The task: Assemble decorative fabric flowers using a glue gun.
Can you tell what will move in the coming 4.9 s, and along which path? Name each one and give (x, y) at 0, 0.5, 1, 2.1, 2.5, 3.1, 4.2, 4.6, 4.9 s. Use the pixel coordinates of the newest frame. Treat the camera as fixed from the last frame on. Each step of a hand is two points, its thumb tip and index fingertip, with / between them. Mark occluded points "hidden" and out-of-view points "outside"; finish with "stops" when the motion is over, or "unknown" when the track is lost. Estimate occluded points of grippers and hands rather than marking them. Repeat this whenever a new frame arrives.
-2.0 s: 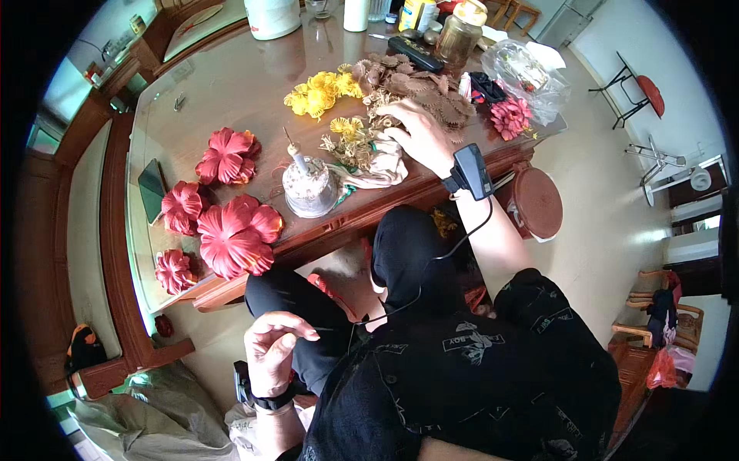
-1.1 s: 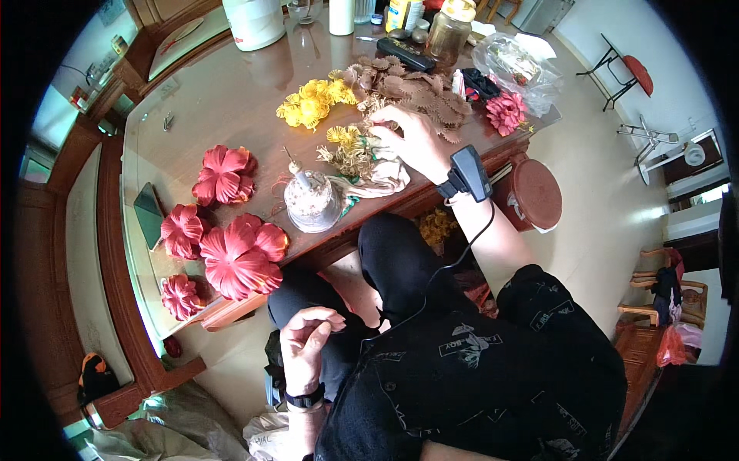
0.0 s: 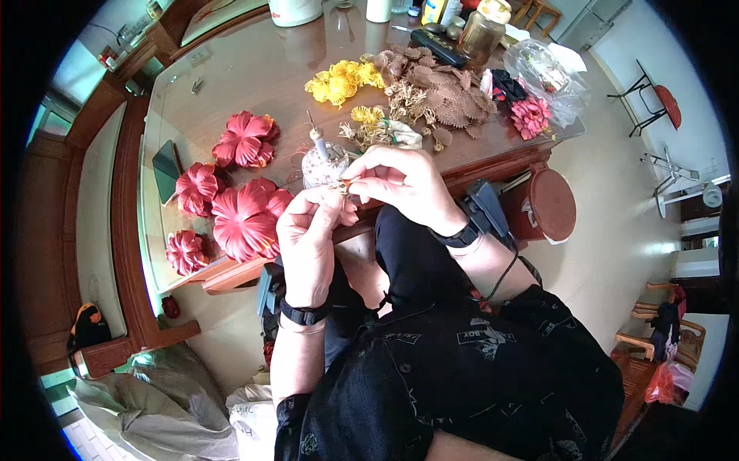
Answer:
beige artificial flower stamen cluster: (341, 187) (337, 140) (316, 114) (315, 124) stops
left hand: (333, 198)/(341, 193) (309, 157)/(301, 143) (324, 143)/(321, 129) stops
right hand: (357, 185)/(348, 175) (353, 126)/(345, 127) (330, 101)/(323, 98) (319, 103)/(310, 105) (316, 103)/(308, 107) (322, 109)/(310, 106) (315, 110)/(315, 110) (314, 109)/(308, 108) (316, 109)/(315, 104)

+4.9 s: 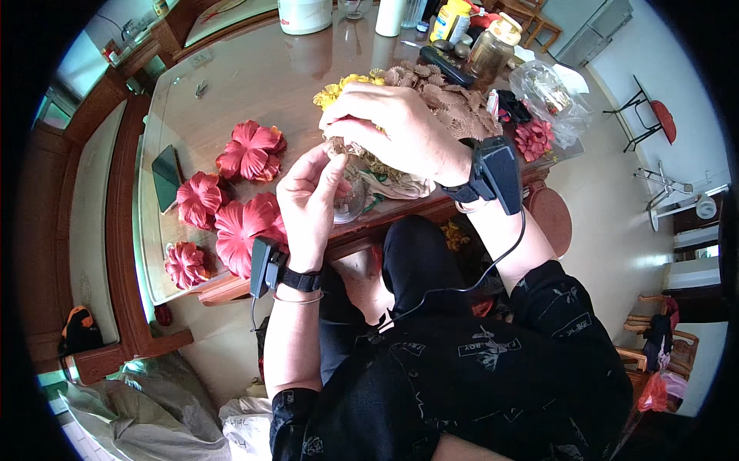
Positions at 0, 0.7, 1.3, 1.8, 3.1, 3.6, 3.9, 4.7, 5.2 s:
right hand: (338, 128)/(336, 123) (340, 126)/(336, 120) (335, 122)/(329, 118) (338, 126)/(334, 122) (339, 124)/(333, 119) (340, 126)/(332, 120) (338, 126)/(330, 122) (345, 115)/(336, 108) (339, 122)/(333, 114)

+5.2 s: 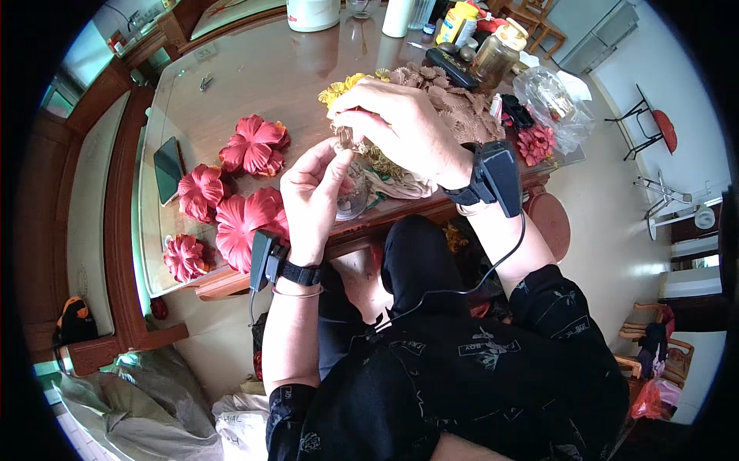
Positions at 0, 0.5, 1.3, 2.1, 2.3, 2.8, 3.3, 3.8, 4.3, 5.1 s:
beige artificial flower stamen cluster: (343, 135) (338, 135) (337, 138) (338, 137) (347, 119) (354, 161) (352, 169) (361, 158) (346, 113) (348, 101)
left hand: (348, 157)/(343, 141) (346, 158)/(342, 140) (347, 154)/(347, 142) (347, 156)/(346, 142) (345, 157)/(344, 145) (358, 177)/(338, 154) (342, 176)/(340, 167) (343, 181)/(337, 171) (345, 156)/(338, 144) (346, 155)/(341, 143)
right hand: (347, 118)/(341, 110) (345, 122)/(341, 119) (341, 125)/(336, 119) (347, 120)/(339, 114) (361, 103)/(348, 99) (372, 140)/(359, 145) (369, 171)/(363, 153) (370, 171)/(365, 146) (356, 117)/(345, 110) (349, 116)/(343, 108)

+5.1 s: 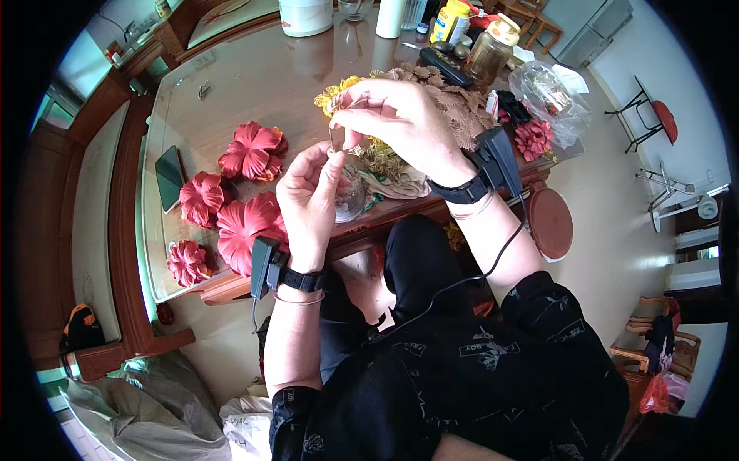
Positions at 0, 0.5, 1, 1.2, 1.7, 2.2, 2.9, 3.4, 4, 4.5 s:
beige artificial flower stamen cluster: (338, 106) (334, 106) (333, 111) (330, 118) (325, 126) (327, 136) (325, 134) (326, 133) (328, 136) (324, 131)
left hand: (340, 158)/(335, 147) (336, 158)/(334, 146) (338, 155)/(337, 146) (340, 159)/(337, 148) (338, 159)/(336, 147) (328, 158)/(312, 138) (317, 144)/(316, 138) (318, 140)/(317, 135) (335, 151)/(319, 138) (337, 161)/(330, 147)
right hand: (340, 120)/(335, 113) (336, 119)/(331, 112) (336, 127)/(330, 117) (336, 131)/(329, 117) (328, 144)/(335, 135) (337, 150)/(341, 140) (334, 150)/(338, 143) (331, 153)/(338, 143) (343, 152)/(339, 140) (332, 147)/(335, 139)

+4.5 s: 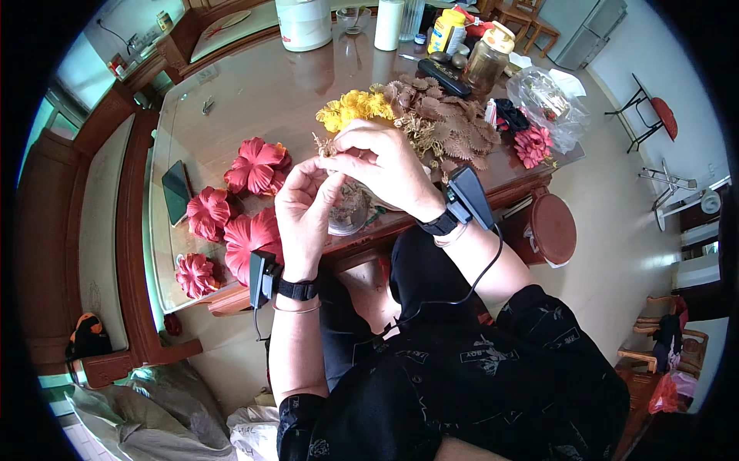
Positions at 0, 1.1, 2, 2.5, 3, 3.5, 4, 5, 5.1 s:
beige artificial flower stamen cluster: (324, 148) (329, 143) (330, 142) (325, 150) (325, 155) (324, 161) (325, 156) (332, 173) (328, 176)
left hand: (338, 177)/(332, 163) (329, 160)/(318, 141) (332, 165)/(334, 156) (337, 165)/(339, 160) (338, 165)/(341, 163) (336, 166)/(337, 160) (323, 167)/(328, 154) (343, 176)/(333, 159) (343, 183)/(332, 164)
right hand: (332, 163)/(335, 155) (345, 151)/(341, 136) (350, 140)/(343, 134) (346, 141)/(338, 135) (345, 145)/(339, 134) (341, 158)/(345, 146) (336, 147)/(336, 143) (337, 163)/(336, 156) (336, 164)/(335, 158)

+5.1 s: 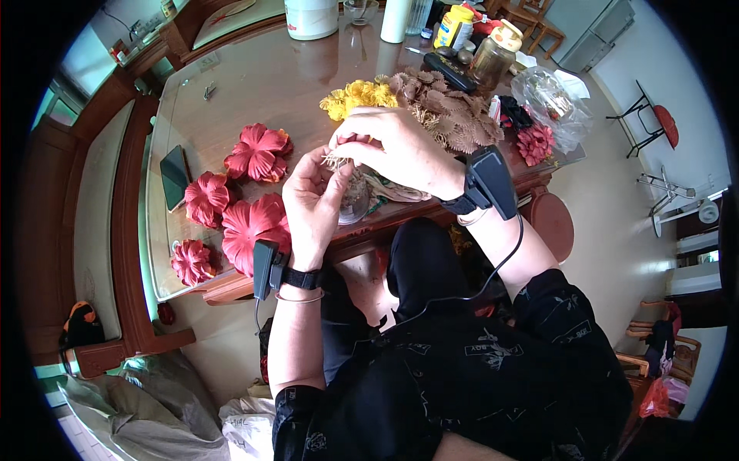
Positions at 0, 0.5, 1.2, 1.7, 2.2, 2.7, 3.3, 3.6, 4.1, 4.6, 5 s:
left hand: (347, 169)/(337, 150) (346, 231)/(346, 230) (373, 344)/(368, 341) (370, 348)/(364, 347) (374, 327)/(366, 329) (359, 297)/(358, 296) (342, 290)/(340, 288) (238, 289)/(237, 288) (206, 282)/(187, 280) (209, 286)/(198, 281) (205, 293)/(198, 287)
right hand: (343, 149)/(342, 144) (339, 153)/(340, 145) (429, 184)/(423, 174) (382, 152)/(377, 143) (384, 174)/(379, 160) (343, 153)/(340, 144) (366, 191)/(362, 186) (276, 246)/(271, 242) (255, 262)/(255, 258) (423, 192)/(428, 180) (413, 193)/(413, 182)

